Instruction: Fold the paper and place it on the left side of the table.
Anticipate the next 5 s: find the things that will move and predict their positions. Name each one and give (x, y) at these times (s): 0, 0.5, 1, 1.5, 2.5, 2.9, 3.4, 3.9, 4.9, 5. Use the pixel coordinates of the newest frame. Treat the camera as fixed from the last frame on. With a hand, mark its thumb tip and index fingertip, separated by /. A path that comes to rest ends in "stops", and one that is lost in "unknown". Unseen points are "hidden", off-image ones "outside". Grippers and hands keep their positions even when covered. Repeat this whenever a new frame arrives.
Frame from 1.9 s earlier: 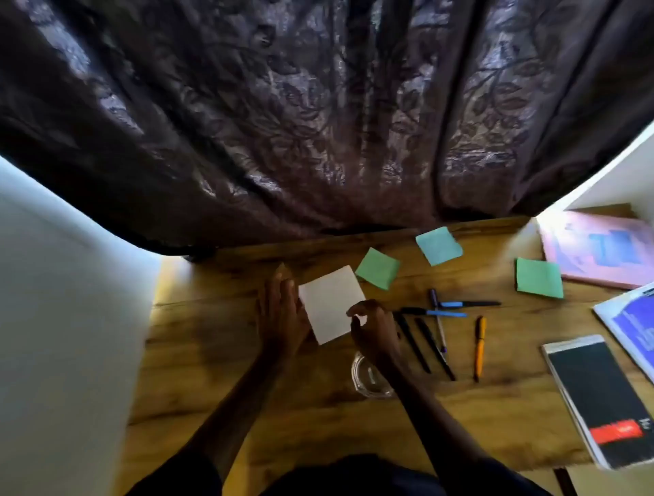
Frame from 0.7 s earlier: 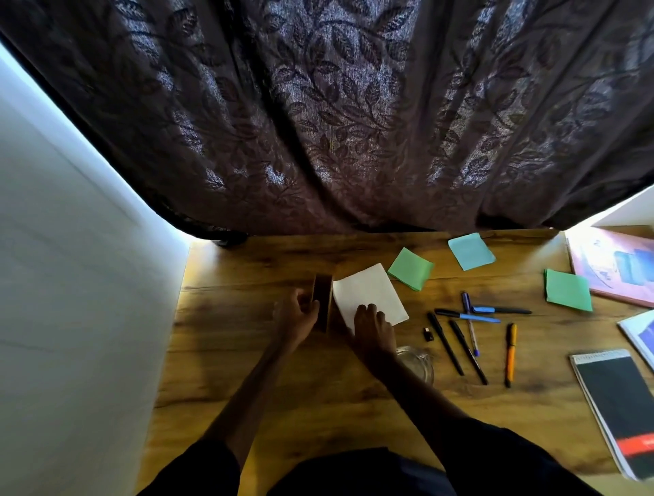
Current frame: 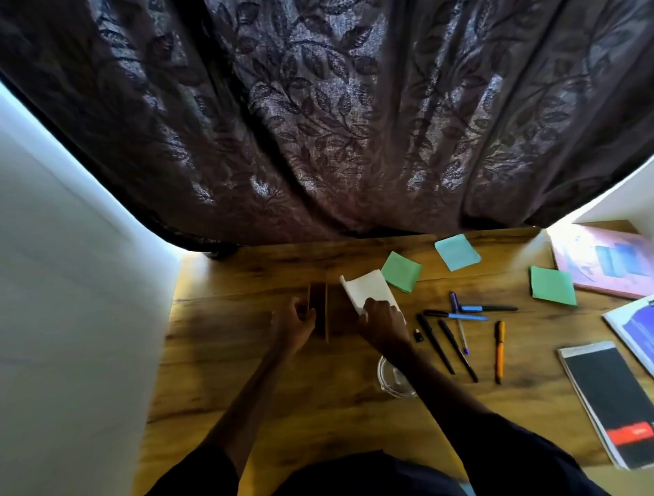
white paper napkin: (371, 294) (408, 290) (392, 285) (386, 323) (402, 311) (397, 309) (378, 293) (376, 310) (368, 305) (364, 303)
wooden napkin holder: (318, 310) (364, 310) (379, 335) (379, 335) (379, 335) (379, 335) (379, 335) (379, 335) (353, 316) (350, 316)
left hand: (315, 310)/(303, 301) (366, 306)/(346, 297) (386, 283)/(376, 284) (372, 305)/(369, 303) (366, 326)/(361, 318) (361, 319)/(356, 315) (379, 311)/(378, 306) (375, 305)/(373, 304) (353, 310)/(346, 314) (351, 311)/(347, 315)
right hand: (361, 313)/(368, 307) (416, 304)/(421, 308) (375, 319)/(388, 301) (407, 298)/(406, 291) (438, 287)/(436, 283) (443, 294)/(432, 303) (380, 311)/(382, 305) (378, 312)/(382, 306) (385, 302)/(385, 290) (381, 302)/(378, 291)

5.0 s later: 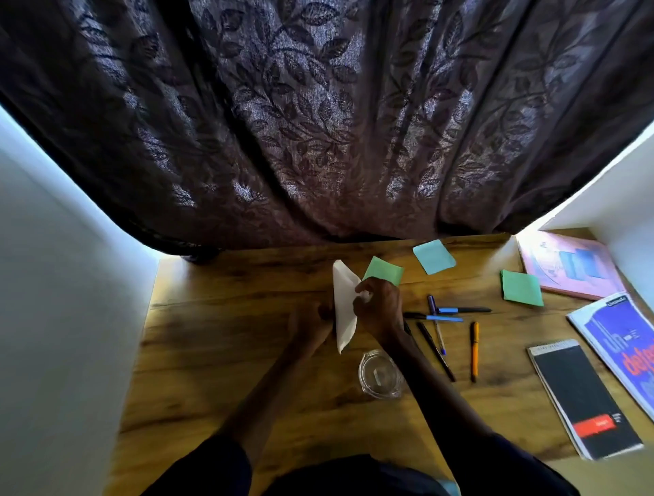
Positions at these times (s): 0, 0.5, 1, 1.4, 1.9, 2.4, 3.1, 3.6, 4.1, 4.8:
white paper napkin: (345, 305) (342, 306) (342, 315) (343, 327) (343, 325) (344, 322) (341, 303) (336, 311) (253, 313) (163, 306)
wooden napkin holder: (331, 315) (329, 308) (335, 314) (337, 316) (337, 319) (337, 316) (344, 312) (349, 319) (267, 320) (177, 307)
left hand: (332, 313)/(329, 318) (333, 305)/(326, 298) (337, 302)/(337, 303) (342, 301)/(344, 305) (342, 306)/(340, 301) (338, 305)/(344, 306) (359, 329)/(331, 300) (349, 328)/(322, 315) (274, 329)/(246, 329) (179, 315)/(148, 323)
right hand: (362, 303)/(359, 293) (354, 299)/(357, 287) (348, 302)/(352, 300) (341, 296)/(346, 307) (342, 298)/(344, 310) (341, 299)/(348, 313) (361, 314)/(351, 318) (372, 330)/(365, 333) (304, 330)/(294, 332) (231, 336)/(224, 339)

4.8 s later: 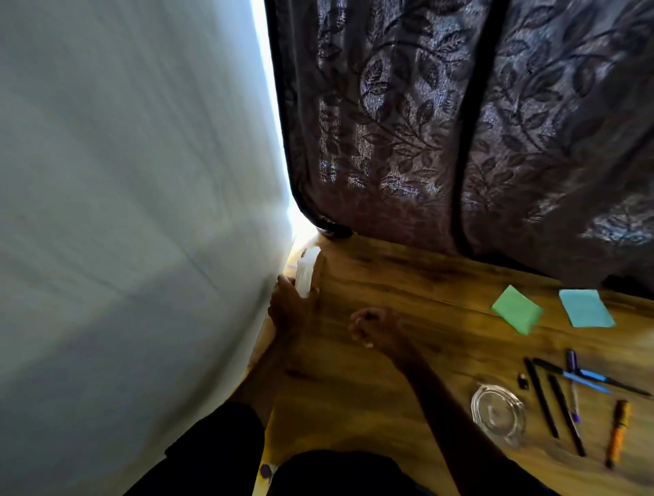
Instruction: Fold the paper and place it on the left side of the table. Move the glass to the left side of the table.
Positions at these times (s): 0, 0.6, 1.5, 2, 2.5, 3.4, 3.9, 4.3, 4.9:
white paper napkin: (306, 271) (300, 284) stops
left hand: (320, 284)/(292, 283) (391, 352)/(394, 327) (520, 420)/(519, 388) outside outside outside outside outside outside
right hand: (361, 320)/(355, 320) (418, 368)/(423, 340) (552, 460)/(558, 440) outside outside outside outside outside outside

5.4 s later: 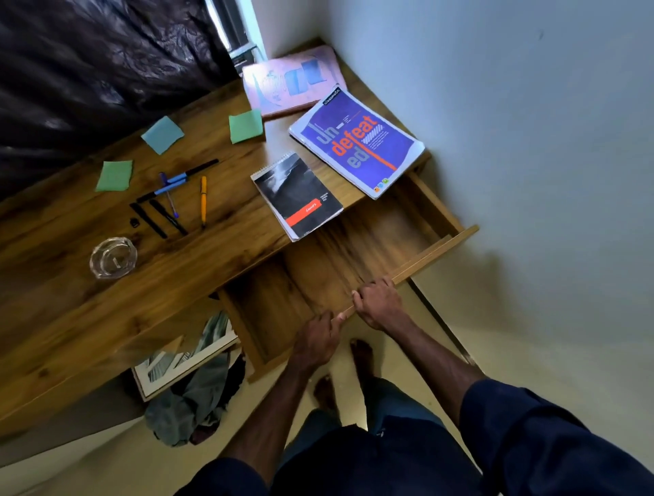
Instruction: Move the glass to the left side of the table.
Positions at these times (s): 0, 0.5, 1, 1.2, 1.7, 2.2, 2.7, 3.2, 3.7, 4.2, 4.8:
wooden desk drawer: (337, 261) (351, 289) (360, 297) (363, 299) (380, 295) stops
left hand: (341, 314)/(337, 325) (370, 393)/(370, 398) (379, 425)/(372, 442) (372, 428)/(370, 446) (278, 400)/(280, 385) (133, 358)/(145, 351) (95, 329)/(103, 322) (105, 264)/(113, 257) (84, 241)/(92, 234) (90, 227)/(95, 220) (99, 220)/(104, 215)
right hand: (354, 290)/(364, 304) (393, 361)/(401, 362) (408, 390)/(419, 376) (399, 400)/(412, 390) (301, 400)/(305, 382) (158, 360)/(159, 358) (117, 317)/(118, 309) (116, 256)/(124, 253) (123, 245)/(119, 249) (127, 222)/(134, 213) (132, 229)/(131, 235)

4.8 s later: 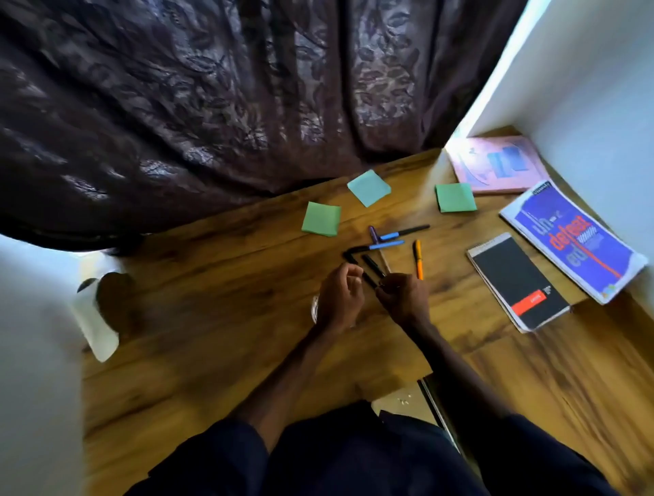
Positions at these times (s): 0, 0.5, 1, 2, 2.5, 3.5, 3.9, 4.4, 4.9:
small black USB-like gadget: (381, 289) (481, 376) (483, 405) (460, 376) stops
left hand: (357, 277)/(360, 272) (464, 369)/(469, 364) (495, 400)/(488, 390) (475, 393)/(470, 384) (474, 395)/(473, 386) (393, 336)/(400, 327) (363, 306)/(370, 299) (309, 299)/(308, 291) (320, 314)/(316, 321)
right hand: (382, 292)/(390, 300) (480, 376)/(480, 374) (486, 411)/(483, 408) (469, 379)/(469, 382) (470, 385)/(473, 390) (412, 336)/(416, 331) (382, 317)/(383, 314) (350, 304)/(355, 301) (355, 303)/(359, 310)

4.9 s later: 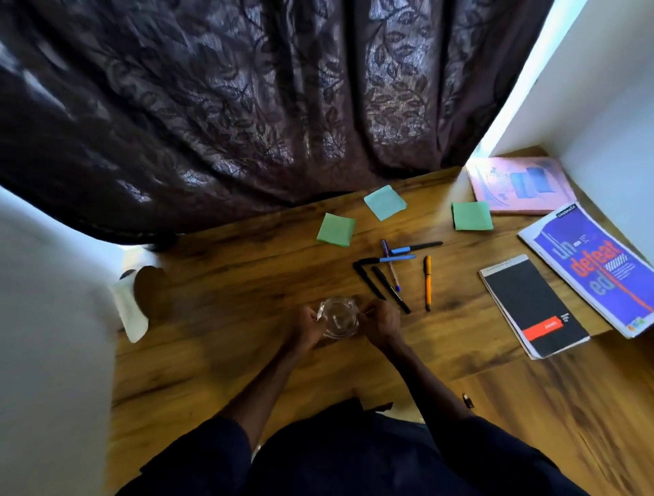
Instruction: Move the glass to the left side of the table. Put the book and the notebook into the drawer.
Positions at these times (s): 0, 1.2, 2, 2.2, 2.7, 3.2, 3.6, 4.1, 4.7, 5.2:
round clear glass ashtray: (339, 318) (220, 327) (157, 360) (158, 359) (155, 356) (155, 356) (155, 356) (155, 356) hidden hidden
left hand: (325, 319)/(321, 325) (210, 350)/(216, 354) (146, 377)/(147, 383) (147, 375)/(144, 382) (157, 362)/(146, 357) (293, 347)/(293, 331) (337, 362)/(338, 344) (407, 370)/(413, 352) (485, 348)/(488, 333) (443, 321)/(446, 307)
right hand: (359, 312)/(362, 318) (258, 327)/(248, 328) (223, 348)/(216, 351) (222, 351)/(216, 355) (231, 340)/(231, 344) (326, 354)/(331, 333) (377, 380)/(377, 356) (439, 404)/(451, 382) (528, 374)/(534, 351) (464, 338)/(471, 316)

